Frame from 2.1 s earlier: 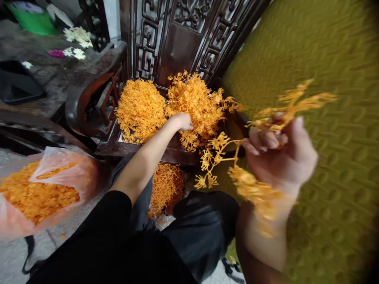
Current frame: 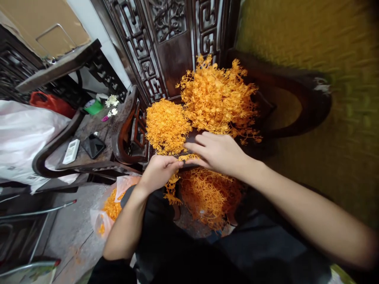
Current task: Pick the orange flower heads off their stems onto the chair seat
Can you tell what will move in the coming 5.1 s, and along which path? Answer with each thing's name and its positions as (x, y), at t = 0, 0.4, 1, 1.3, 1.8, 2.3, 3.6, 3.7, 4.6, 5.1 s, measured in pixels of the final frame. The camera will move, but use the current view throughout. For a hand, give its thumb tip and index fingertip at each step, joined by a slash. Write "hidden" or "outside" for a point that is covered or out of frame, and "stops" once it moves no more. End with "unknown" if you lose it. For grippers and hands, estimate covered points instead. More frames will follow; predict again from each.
orange flower sprig: (176, 172) (180, 166) (171, 171) (171, 171) (175, 167) (177, 170) (189, 160) (193, 156) (186, 158) (184, 152)
handful of orange flower heads: (210, 133) (211, 135) (207, 138) (203, 142) hidden hidden (208, 156) (206, 155) (241, 117) (202, 146)
left hand: (182, 162)/(171, 173) (183, 163)/(179, 171) (176, 153)/(177, 157) (176, 153)/(175, 162) (176, 151)/(171, 161) (177, 144)/(176, 151) (185, 138)/(177, 141) (188, 138)/(180, 140) (193, 161)/(185, 144) (194, 156)/(179, 141)
right hand: (186, 162)/(186, 147) (226, 115)/(226, 129) (203, 129)/(199, 131) (197, 133)/(193, 132) (174, 155)/(173, 129) (223, 101)/(213, 113) (188, 167)/(187, 145) (190, 161)/(187, 146) (238, 98)/(238, 111) (186, 155)/(183, 134)

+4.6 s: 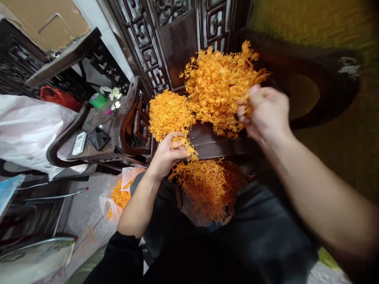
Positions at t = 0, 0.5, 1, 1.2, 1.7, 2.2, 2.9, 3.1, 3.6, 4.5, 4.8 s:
orange flower sprig: (185, 150) (183, 144) (180, 147) (184, 140) (192, 147) (194, 143) (184, 142) (180, 142) (173, 140) (181, 142) (173, 140)
handful of orange flower heads: (246, 106) (201, 137) (224, 124) (223, 127) (219, 134) (215, 141) (225, 128) (212, 137) (212, 145) (197, 145) (213, 149)
left hand: (191, 153)/(184, 135) (193, 147)/(178, 132) (181, 140)/(170, 130) (181, 141)/(172, 128) (192, 143)/(181, 128) (203, 150)/(192, 129) (179, 135)/(170, 121) (179, 136)/(169, 121) (162, 129)/(158, 115) (174, 126)/(163, 117) (153, 125)/(152, 116)
right hand: (243, 84)/(243, 100) (184, 146)/(182, 125) (222, 104)/(230, 105) (200, 134)/(190, 126) (188, 172)/(184, 135) (200, 139)/(202, 144) (210, 127)/(207, 126) (194, 140)/(191, 133) (193, 149)/(197, 151) (180, 152)/(189, 161) (194, 163)/(198, 161)

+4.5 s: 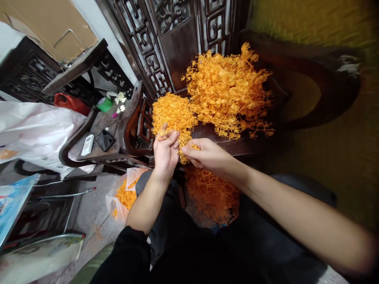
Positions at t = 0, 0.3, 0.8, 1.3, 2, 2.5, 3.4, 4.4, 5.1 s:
orange flower sprig: (180, 144) (172, 142) (175, 147) (177, 137) (184, 148) (185, 154) (163, 167) (170, 164) (183, 157)
handful of orange flower heads: (195, 147) (209, 150) (198, 144) (216, 129) hidden hidden (249, 107) (213, 133) (206, 131)
left hand: (173, 129)/(163, 120) (154, 128)/(153, 120) (157, 135)/(152, 121) (163, 134)/(145, 128) (197, 153)/(190, 138) (191, 151)/(193, 158) (173, 153)/(167, 161) (180, 158)/(174, 166) (192, 153)/(181, 162)
right hand: (179, 153)/(188, 162) (191, 163)/(196, 161) (182, 148)/(185, 151) (201, 125)/(206, 133) (188, 137)/(195, 142) (193, 137)/(188, 140) (232, 104)/(243, 110) (200, 135)/(200, 135) (190, 130)/(196, 133)

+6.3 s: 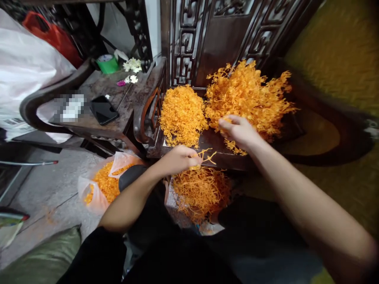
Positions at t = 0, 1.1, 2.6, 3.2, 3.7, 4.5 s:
orange flower sprig: (198, 160) (202, 162) (212, 159) (212, 167) (212, 163) (203, 152)
left hand: (204, 163)/(196, 172) (208, 143)/(201, 148) (210, 137)/(203, 141) (228, 148)/(222, 152) (218, 157)/(213, 151) (200, 135)/(202, 133)
right hand: (216, 120)/(221, 125) (208, 154)/(205, 145) (240, 136)/(240, 137) (225, 147)/(223, 153) (225, 144)/(225, 149) (217, 160)/(220, 170)

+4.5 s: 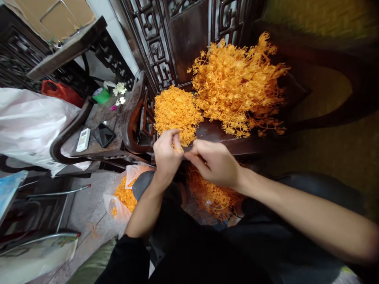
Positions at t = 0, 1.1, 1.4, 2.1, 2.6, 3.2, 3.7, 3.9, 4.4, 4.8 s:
orange flower sprig: (181, 150) (176, 147) (174, 144) (200, 152) (188, 154) (190, 145) (210, 145) (219, 145) (215, 139) (204, 150)
handful of orange flower heads: hidden hidden hidden hidden (207, 147) (215, 137) hidden hidden hidden hidden
left hand: (179, 134)/(180, 131) (180, 129)/(178, 127) (175, 123)/(172, 123) (186, 146)/(183, 145) (185, 149)/(181, 148) (181, 139)/(177, 125) (204, 148)/(198, 153) (205, 151)/(200, 156) (199, 150)/(194, 154) (204, 151)/(200, 153)
right hand: (188, 155)/(196, 164) (186, 153)/(196, 143) (189, 162)/(193, 165) unknown

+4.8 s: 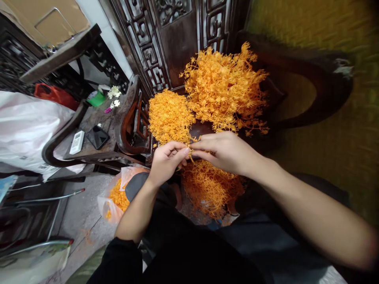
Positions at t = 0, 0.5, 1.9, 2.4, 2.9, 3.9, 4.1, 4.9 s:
orange flower sprig: hidden hidden hidden hidden (242, 92) (295, 74) (280, 88) (250, 86)
left hand: (190, 149)/(188, 152) (196, 159)/(195, 158) (152, 139)/(155, 135) unknown
right hand: (194, 153)/(191, 155) (197, 158)/(192, 155) (160, 133)/(156, 126) (175, 122)/(174, 117) (255, 87)/(250, 71) (291, 75)/(294, 52) (270, 90)/(273, 71) (239, 107)/(235, 94)

